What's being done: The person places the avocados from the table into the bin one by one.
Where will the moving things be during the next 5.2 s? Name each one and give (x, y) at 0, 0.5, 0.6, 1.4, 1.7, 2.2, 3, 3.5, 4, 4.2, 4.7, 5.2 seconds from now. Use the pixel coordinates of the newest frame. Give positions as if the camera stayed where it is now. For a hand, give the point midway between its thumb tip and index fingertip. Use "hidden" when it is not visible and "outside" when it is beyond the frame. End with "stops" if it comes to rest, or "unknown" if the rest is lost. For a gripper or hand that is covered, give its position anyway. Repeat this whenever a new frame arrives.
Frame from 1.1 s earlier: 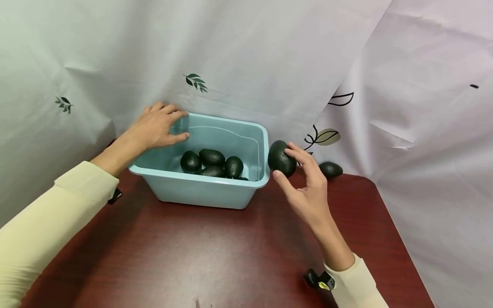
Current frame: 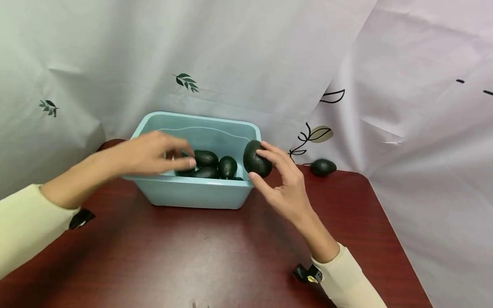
large dark green avocado: (257, 159) (255, 162) (253, 162) (234, 171) stops
dark green avocado: (323, 168) (323, 168) (323, 168) (323, 168) (323, 168) (322, 166) (321, 168) (322, 171) (321, 174) (319, 175) (308, 172) (289, 156)
left hand: (186, 164) (183, 189) (182, 189) stops
right hand: (251, 164) (249, 166) (248, 166) (241, 170) (272, 161) (316, 161) (321, 167) (324, 173) (319, 172) (316, 173) (304, 170) (284, 153)

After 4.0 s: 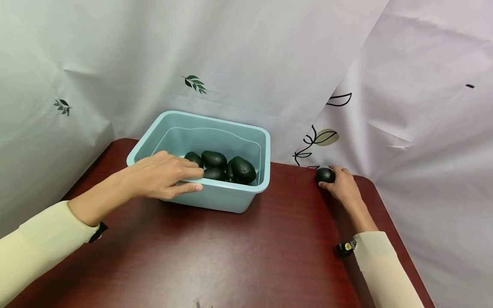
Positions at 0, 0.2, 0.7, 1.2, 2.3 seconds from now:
dark green avocado: (326, 176) (324, 177) (313, 175) (295, 158) (284, 142)
right hand: (324, 175) (321, 176) (309, 172) (290, 155) (280, 140)

